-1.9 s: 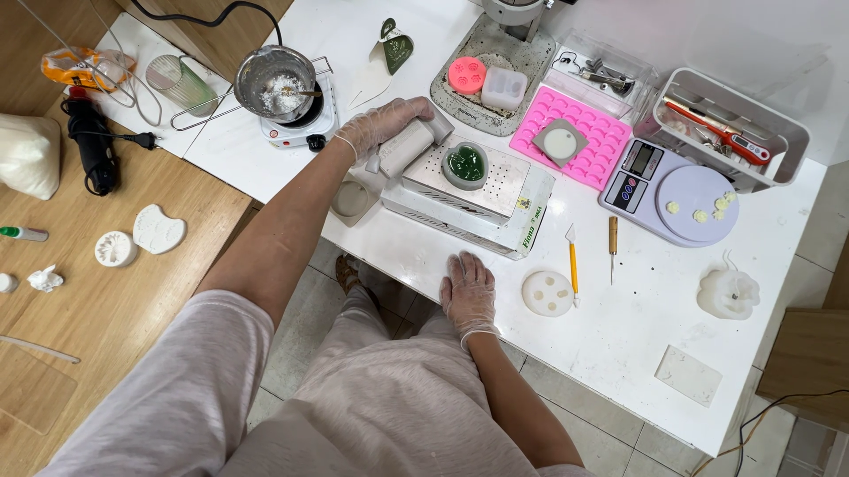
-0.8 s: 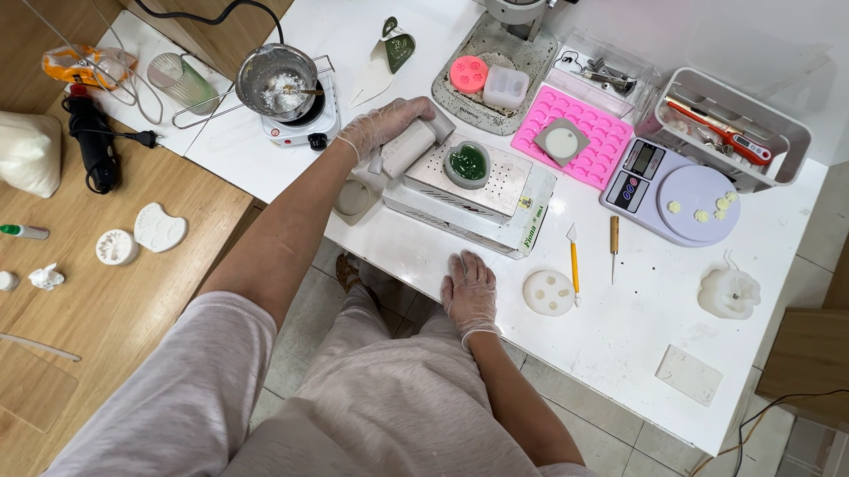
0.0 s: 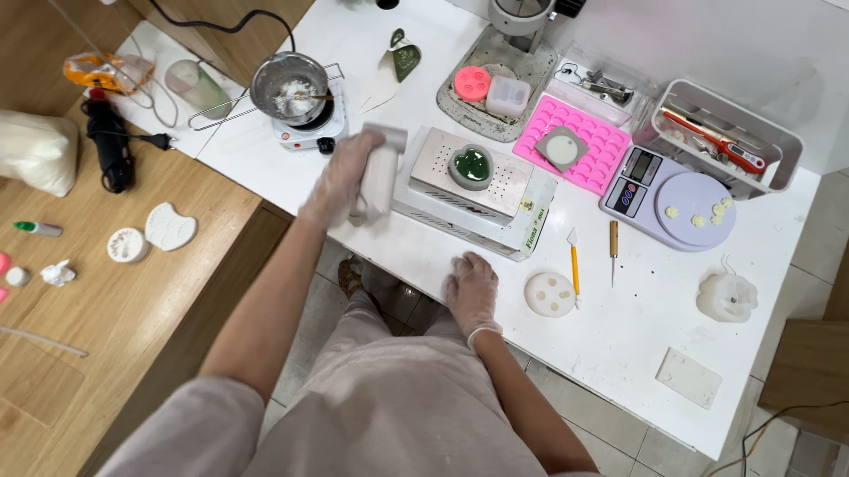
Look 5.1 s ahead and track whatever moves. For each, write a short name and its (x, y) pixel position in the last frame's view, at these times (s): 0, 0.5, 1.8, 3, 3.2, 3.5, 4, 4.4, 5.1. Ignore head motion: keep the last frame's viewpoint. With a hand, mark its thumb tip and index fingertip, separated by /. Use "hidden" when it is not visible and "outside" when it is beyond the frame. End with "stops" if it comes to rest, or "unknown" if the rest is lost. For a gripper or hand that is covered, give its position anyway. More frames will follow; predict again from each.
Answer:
gray handheld mini blower: (381, 167) (458, 239) (534, 173) (614, 278) (612, 276) (616, 293) (618, 288) (595, 271) (592, 274)
left hand: (403, 144)/(399, 148) (456, 258)/(446, 240) (388, 244)/(397, 243) (381, 213)/(379, 198) (385, 194)/(387, 177) (400, 185)/(404, 157) (403, 193)/(408, 179) (415, 194)/(433, 187) (407, 192)/(413, 180)
right hand: (447, 277)/(453, 257) (438, 259)/(455, 232) (514, 219)/(513, 187) (585, 298)/(594, 266) (579, 298)/(589, 265) (579, 317)/(593, 278) (582, 310)/(602, 267) (559, 290)/(575, 246) (558, 296)/(572, 258)

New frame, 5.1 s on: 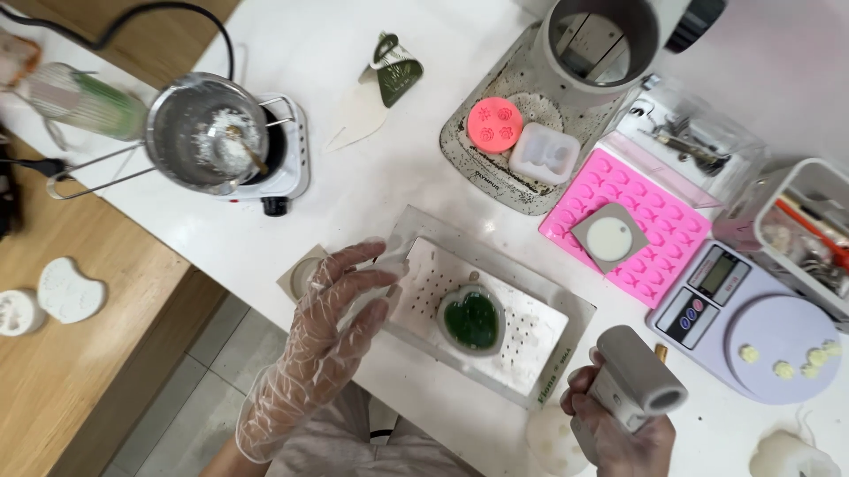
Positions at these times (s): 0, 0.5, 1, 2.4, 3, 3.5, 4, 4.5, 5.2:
gray handheld mini blower: (629, 384) (572, 382) (567, 401) (572, 409) (573, 414) (576, 416) stops
left hand: (386, 306)/(397, 283) (345, 422)/(370, 362) (374, 452)/(388, 403) (358, 430)/(372, 398) (359, 422)/(372, 392) (363, 410)/(376, 384) (363, 412)/(376, 385) (365, 418)/(376, 394) (363, 406)/(377, 380)
right hand: (579, 404)/(604, 352) (542, 423)/(547, 374) (514, 414)/(535, 380) (523, 424)/(546, 383) (525, 427)/(549, 386) (525, 431)/(549, 388) stops

